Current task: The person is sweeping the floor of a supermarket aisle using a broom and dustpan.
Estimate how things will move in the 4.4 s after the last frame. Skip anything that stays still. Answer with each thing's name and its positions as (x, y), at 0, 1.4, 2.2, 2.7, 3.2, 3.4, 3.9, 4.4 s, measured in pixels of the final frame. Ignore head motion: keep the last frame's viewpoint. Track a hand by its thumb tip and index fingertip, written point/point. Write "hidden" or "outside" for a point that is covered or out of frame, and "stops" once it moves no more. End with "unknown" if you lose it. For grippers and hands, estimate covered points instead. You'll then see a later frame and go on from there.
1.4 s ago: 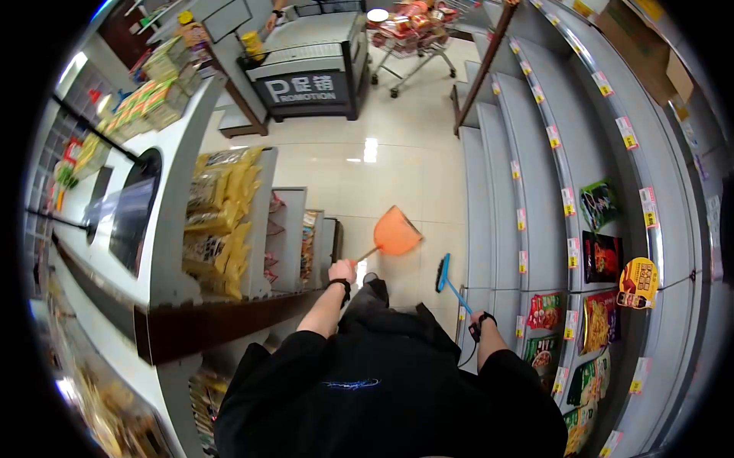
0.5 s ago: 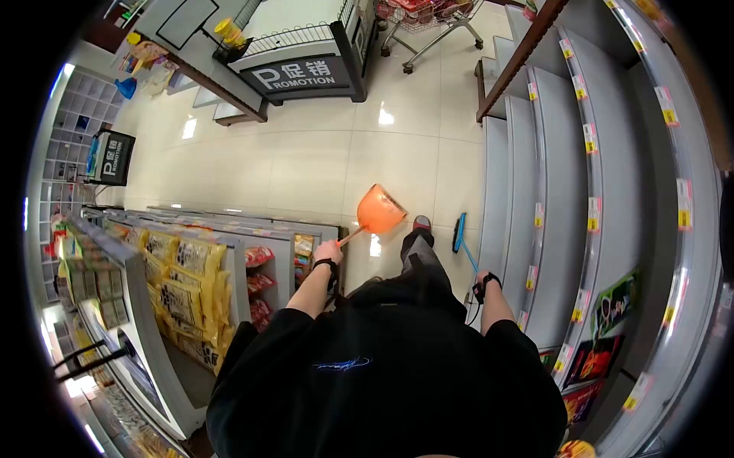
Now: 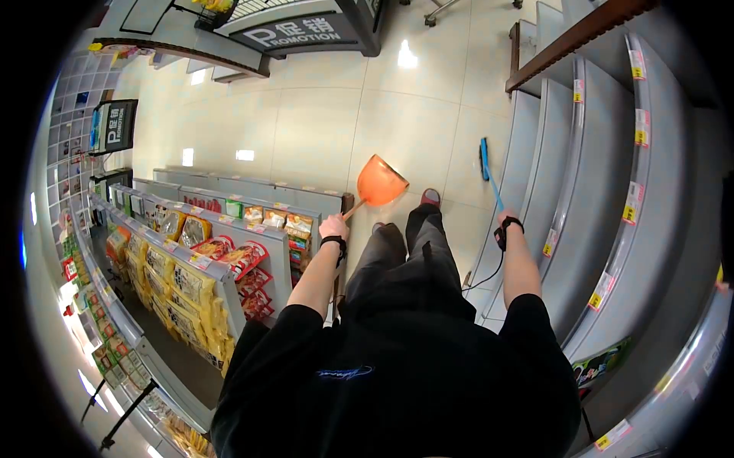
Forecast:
orange dustpan: (378, 184) (350, 177) (340, 185) (339, 189) (346, 193) (348, 183) (314, 113) (300, 95)
blue broom: (486, 166) (397, 141) (402, 143) (367, 182) (464, 172) (475, 172) (432, 141) (395, 91)
left hand: (341, 217)/(339, 223) (339, 207)/(340, 210) (337, 209)/(340, 213) (335, 211)/(338, 214) (329, 223)/(332, 225) (324, 213)/(326, 215) (299, 166)/(302, 171) (282, 129)/(284, 133)
right hand: (502, 216)/(499, 221) (434, 183)/(436, 181) (443, 186)/(446, 182) (435, 204)/(434, 200) (494, 200)/(495, 204) (508, 200)/(509, 205) (482, 164)/(489, 169) (442, 120)/(445, 123)

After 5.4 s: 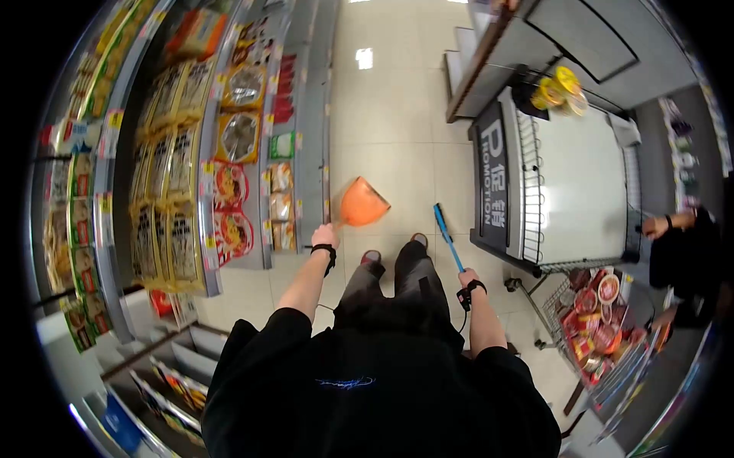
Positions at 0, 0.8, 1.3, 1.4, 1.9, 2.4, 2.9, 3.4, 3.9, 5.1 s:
orange dustpan: (362, 204) (349, 199) (346, 200) (346, 200) (359, 195) (369, 203) (368, 176) (352, 130) (356, 81) (361, 33)
blue broom: (443, 227) (409, 187) (368, 185) (382, 173) (363, 208) (438, 217) (453, 223) (436, 171) (425, 102) (425, 47)
left hand: (333, 234)/(330, 232) (326, 219)/(323, 223) (327, 220)/(324, 224) (325, 219)/(324, 223) (329, 223)/(325, 229) (332, 244)/(328, 249) (325, 213)/(319, 223) (314, 159)/(310, 167) (316, 105)/(313, 111) (334, 40)/(335, 43)
right hand: (462, 274)/(462, 273) (427, 227)/(429, 222) (421, 221)/(416, 213) (427, 215)/(424, 207) (413, 233)/(406, 229) (477, 257)/(474, 254) (480, 257)/(480, 257) (468, 199)/(469, 202) (459, 140)/(457, 139) (443, 62)/(443, 64)

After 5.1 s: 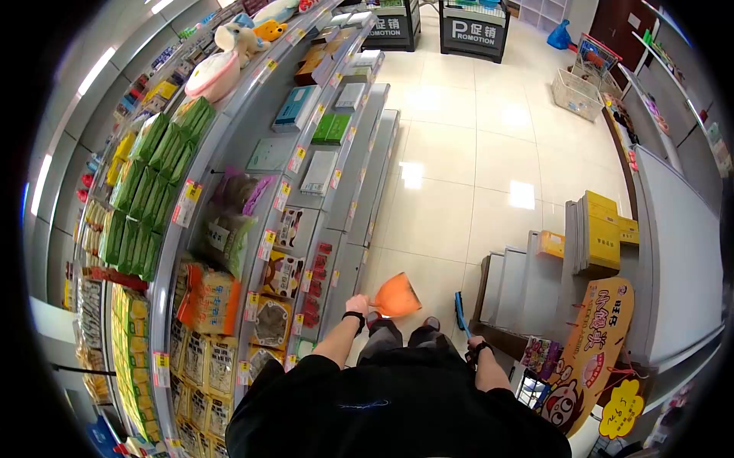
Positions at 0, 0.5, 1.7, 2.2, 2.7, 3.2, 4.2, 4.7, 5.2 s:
orange dustpan: (396, 297) (400, 287) (403, 276) (407, 275) (405, 298) (401, 314) (425, 255) (444, 190) (463, 151)
blue broom: (461, 314) (453, 308) (440, 275) (403, 286) (460, 313) (440, 386) (449, 319) (466, 255) (478, 219)
left hand: (365, 303)/(366, 303) (374, 298)/(375, 298) (383, 293)/(382, 293) (382, 293)/(382, 293) (379, 291)/(378, 289) (373, 298)/(372, 293) (382, 244)/(377, 244) (403, 184)/(399, 183) (434, 137)/(432, 138)
right hand: (470, 341)/(469, 345) (467, 342)/(466, 345) (456, 320)/(455, 314) (436, 322)/(431, 317) (458, 354)/(459, 351) (430, 409)/(426, 408) (442, 350)/(438, 351) (468, 282)/(466, 286) (471, 246)/(469, 250)

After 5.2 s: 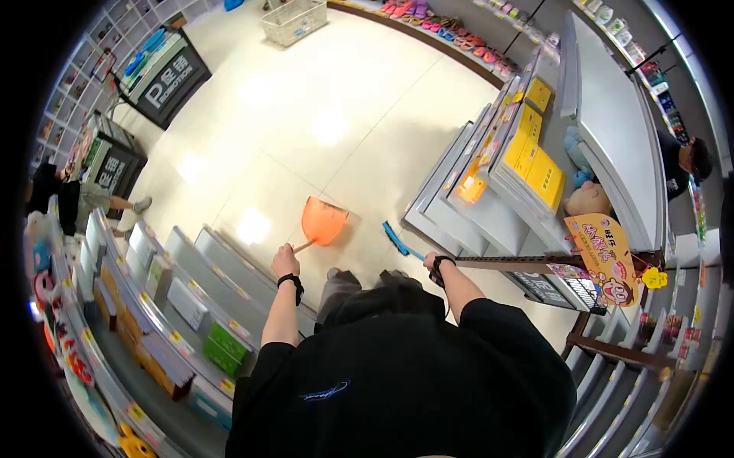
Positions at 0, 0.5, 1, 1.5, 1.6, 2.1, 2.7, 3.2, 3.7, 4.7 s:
orange dustpan: (322, 222) (310, 182) (313, 147) (316, 142) (314, 140) (309, 133) (305, 132) (305, 135) (297, 144) (205, 188)
blue broom: (399, 243) (382, 227) (384, 177) (398, 152) (398, 149) (337, 144) (351, 127) (314, 151) (374, 150) (246, 145)
left hand: (290, 249)/(289, 251) (276, 196)/(280, 191) (276, 157)/(277, 158) (277, 154)/(278, 153) (277, 154)/(278, 153) (280, 150)/(281, 147) (282, 150)/(282, 147) (279, 150)/(279, 148) (265, 163)/(265, 166) (200, 212)/(202, 217)
right hand: (426, 267)/(428, 270) (405, 253)/(407, 257) (399, 207)/(399, 210) (410, 182)/(409, 185) (408, 178)/(409, 181) (352, 174)/(353, 175) (369, 159)/(370, 160) (351, 176)/(347, 175) (399, 176)/(399, 178) (286, 133)/(284, 132)

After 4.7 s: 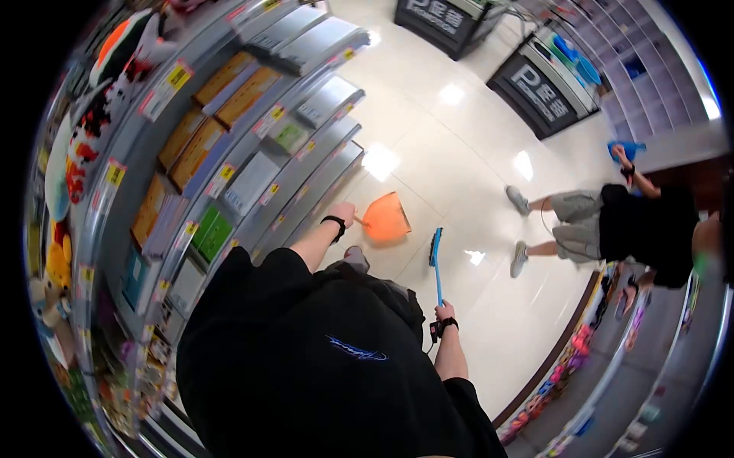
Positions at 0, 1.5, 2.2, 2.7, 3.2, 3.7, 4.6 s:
orange dustpan: (384, 219) (283, 380) (258, 430) (234, 453) outside outside outside
blue broom: (436, 252) (315, 289) (240, 385) (219, 405) (210, 420) (194, 432) (190, 444)
left hand: (355, 213)/(350, 214) (300, 398)/(304, 398) (276, 439)/(276, 437) outside/(252, 457) outside outside outside
right hand: (436, 309)/(441, 299) (337, 261)/(338, 260) (238, 357)/(237, 354) (210, 386)/(211, 382) (202, 405)/(201, 401) (187, 421)/(189, 418) (184, 437)/(184, 435)

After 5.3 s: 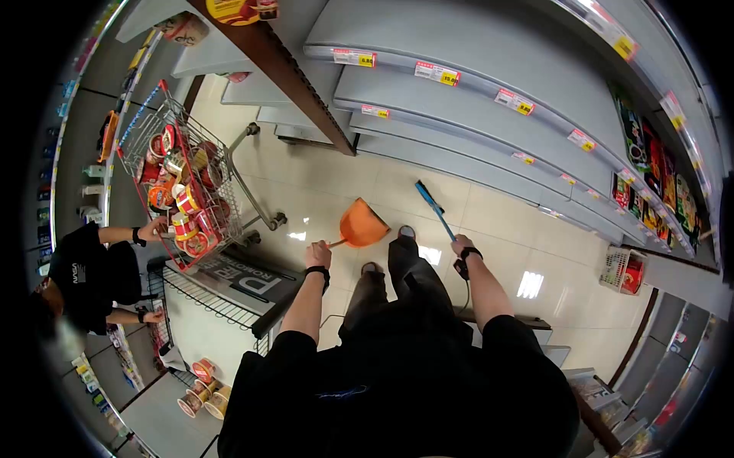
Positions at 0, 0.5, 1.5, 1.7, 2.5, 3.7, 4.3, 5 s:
orange dustpan: (361, 224) (365, 208) (366, 209) (370, 209) (370, 206) (344, 224) (329, 252) (336, 261)
blue broom: (431, 202) (394, 193) (376, 206) (381, 202) (372, 215) (378, 202) (397, 230) (458, 295)
left hand: (327, 245)/(323, 248) (336, 241)/(334, 243) (336, 240)/(335, 242) (336, 243)/(333, 245) (334, 243)/(332, 247) (333, 245)/(332, 247) (312, 276)/(310, 274) (305, 276)/(303, 274)
right hand: (455, 243)/(454, 243) (412, 239)/(412, 237) (410, 242)/(406, 236) (421, 245)/(415, 235) (410, 242)/(405, 239) (400, 241)/(402, 239) (427, 293)/(428, 280) (461, 326)/(459, 329)

